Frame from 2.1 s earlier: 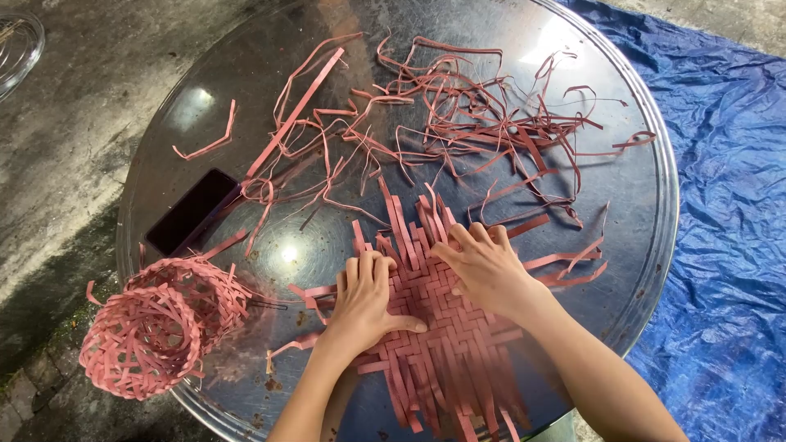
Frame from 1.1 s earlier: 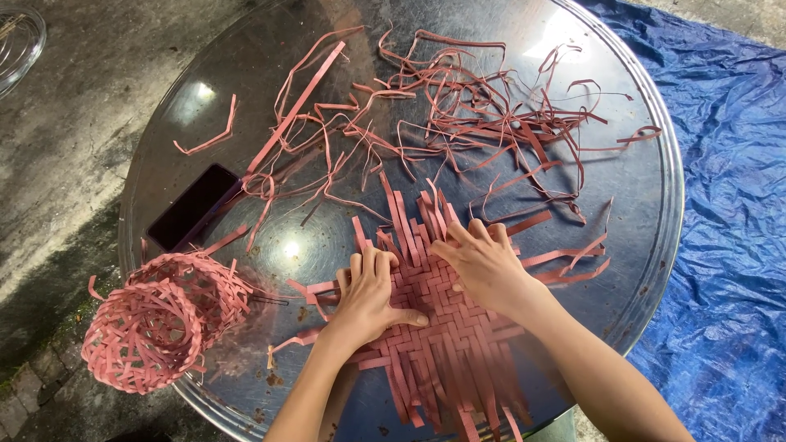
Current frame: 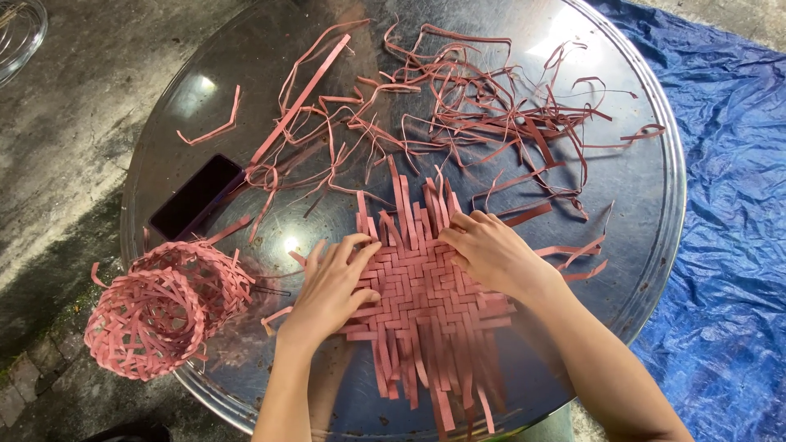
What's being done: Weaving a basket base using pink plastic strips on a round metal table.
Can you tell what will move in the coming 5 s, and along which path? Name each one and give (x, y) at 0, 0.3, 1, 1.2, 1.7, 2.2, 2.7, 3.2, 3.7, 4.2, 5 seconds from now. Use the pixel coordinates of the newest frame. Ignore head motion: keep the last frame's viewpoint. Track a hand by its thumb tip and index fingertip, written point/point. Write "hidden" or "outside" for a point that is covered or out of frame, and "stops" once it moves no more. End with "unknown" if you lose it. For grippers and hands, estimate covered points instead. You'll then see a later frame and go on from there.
left hand: (378, 299)/(382, 248) (419, 320)/(393, 252) (424, 325)/(394, 248) (422, 322)/(394, 248) (421, 320)/(393, 249) (422, 319)/(393, 251) (422, 320)/(393, 251) (424, 322)/(393, 245) (422, 323)/(403, 239) (425, 322)/(406, 235) (460, 312)/(451, 254)
right hand: (455, 261)/(448, 244) (437, 282)/(438, 241) (434, 309)/(444, 240) (433, 306)/(444, 242) (433, 303)/(442, 245) (433, 302)/(442, 246) (433, 304)/(444, 246) (435, 277)/(442, 241) (457, 261)/(422, 246) (475, 242)/(449, 217) (473, 240)/(468, 237)

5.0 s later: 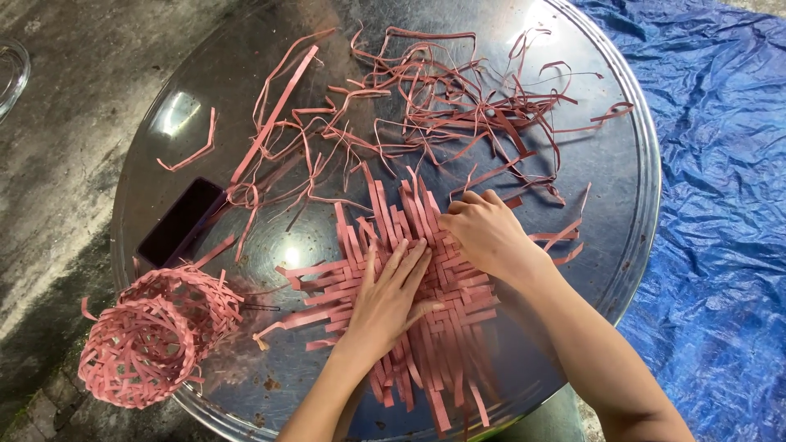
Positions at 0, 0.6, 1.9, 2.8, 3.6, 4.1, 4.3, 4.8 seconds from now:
pink woven basket base: (411, 285) (404, 289) (394, 291) (397, 289) stops
left hand: (444, 309)/(430, 252) (324, 261)/(333, 254) (298, 303)/(283, 277) (308, 307)/(285, 260) (308, 304)/(301, 265) (298, 301)/(291, 255) (303, 300)/(285, 258) (296, 303)/(282, 266)
right hand: (454, 236)/(449, 233) (399, 281)/(402, 267) (404, 310)/(388, 276) stops

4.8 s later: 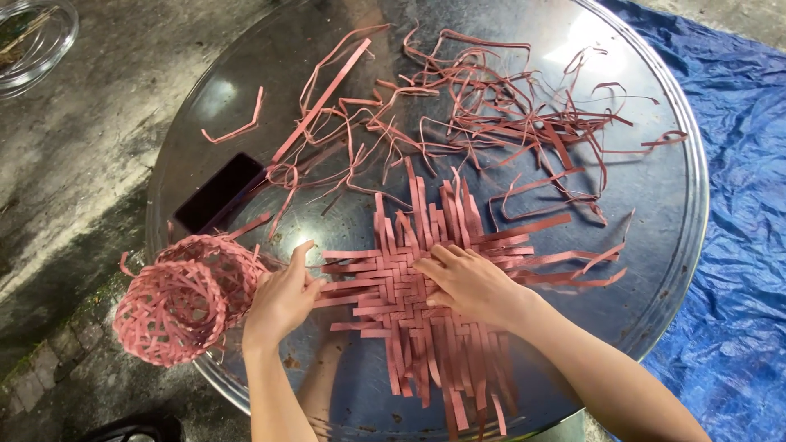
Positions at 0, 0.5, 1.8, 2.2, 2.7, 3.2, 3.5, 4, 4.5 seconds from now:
pink woven basket base: (425, 282) (425, 284) (449, 279) (445, 280) (442, 280) stops
left hand: (324, 285)/(314, 248) (425, 268)/(414, 233) (459, 312)/(449, 248) stops
right hand: (429, 306)/(419, 271) (427, 298)/(423, 268) (578, 277)/(580, 273) (573, 284)/(586, 290) (575, 273)/(584, 280) (575, 276)/(565, 287) (567, 279)/(570, 272) (580, 276)/(585, 244) (473, 237)/(483, 228)

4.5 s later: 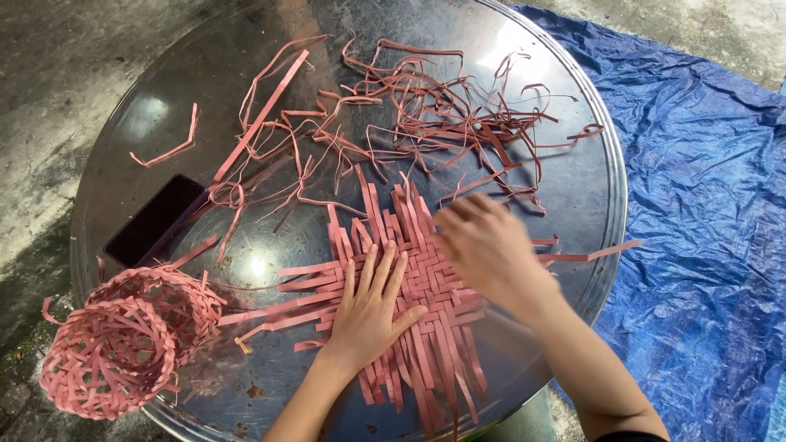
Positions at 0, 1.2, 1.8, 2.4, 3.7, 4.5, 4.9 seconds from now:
pink woven basket base: (403, 280) (405, 285) (404, 285) (405, 285) (390, 300) (394, 290) (395, 292)
long pink plastic strip: (262, 115) (262, 115) (262, 115) (262, 115) (261, 119) (236, 90) (374, 113)
short pink plastic strip: (497, 146) (495, 151) (510, 132) (537, 104) (457, 166) stops
left hand: (426, 310)/(404, 252) (425, 317)/(406, 256) (428, 316)/(405, 257) (427, 316)/(405, 257) (226, 152)/(227, 143) (230, 151)/(238, 155) (367, 221)/(388, 232)
right hand: (431, 238)/(440, 228) (502, 171)/(497, 185) (530, 139)/(524, 131) (568, 131)/(552, 118) (404, 227)/(390, 219) (403, 222)/(400, 227) (419, 210)/(404, 195)

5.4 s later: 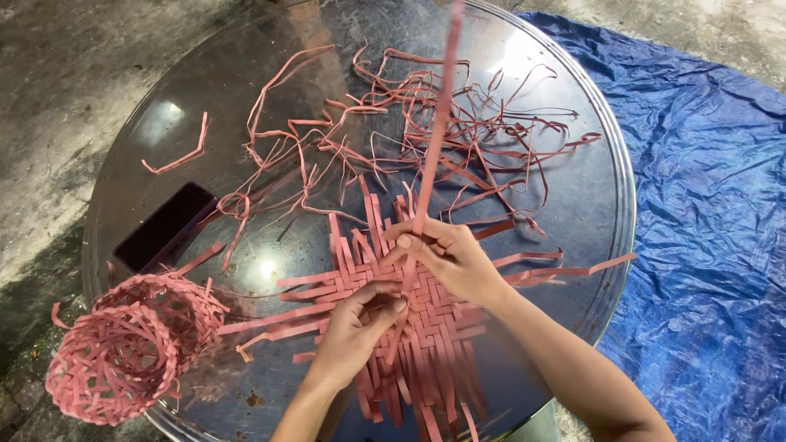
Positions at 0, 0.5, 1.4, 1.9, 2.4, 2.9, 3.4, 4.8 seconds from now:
long pink plastic strip: (435, 153) (359, 153) (480, 192) (469, 188) (465, 187) (455, 193) (467, 194) (433, 182)
left hand: (403, 304)/(408, 293) (406, 310)/(411, 310) (386, 326)/(408, 319) (390, 326)/(404, 319) (352, 286)/(358, 280) (342, 278)/(348, 287) (315, 272)/(320, 278) (278, 263)/(239, 231)
right hand: (399, 241)/(383, 236) (379, 277)/(365, 257) (493, 167)/(495, 163) (472, 178)/(483, 165) (482, 168)/(488, 164) (459, 183)/(466, 161) (474, 185)/(486, 171) (466, 191)/(452, 185)

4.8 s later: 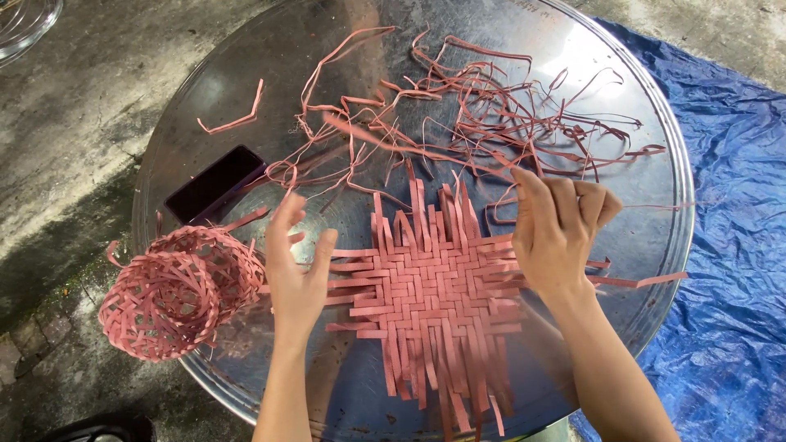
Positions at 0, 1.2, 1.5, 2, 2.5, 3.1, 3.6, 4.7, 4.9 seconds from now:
pink woven basket base: (434, 285) (435, 287) (436, 288) (435, 288) (435, 290) (440, 298) (437, 301) stops
long pink plastic strip: (494, 173) (450, 213) (447, 220) (436, 229) (425, 218) (423, 218) (430, 207) stops
left hand: (330, 233)/(296, 197) (396, 235)/(391, 217) (398, 243)/(391, 218) (392, 243)/(384, 215) (390, 245)/(378, 210) (403, 243)/(390, 208) (402, 245)/(400, 229) (416, 241)/(406, 228) (414, 248)/(410, 222)
right hand: (529, 186)/(515, 178) (512, 225)/(479, 217) (491, 224)/(464, 217) (522, 240)/(492, 235) (498, 227)/(474, 225) (481, 230)/(463, 223) (484, 222)/(469, 217) (468, 223)/(452, 219) (470, 222)/(450, 218)

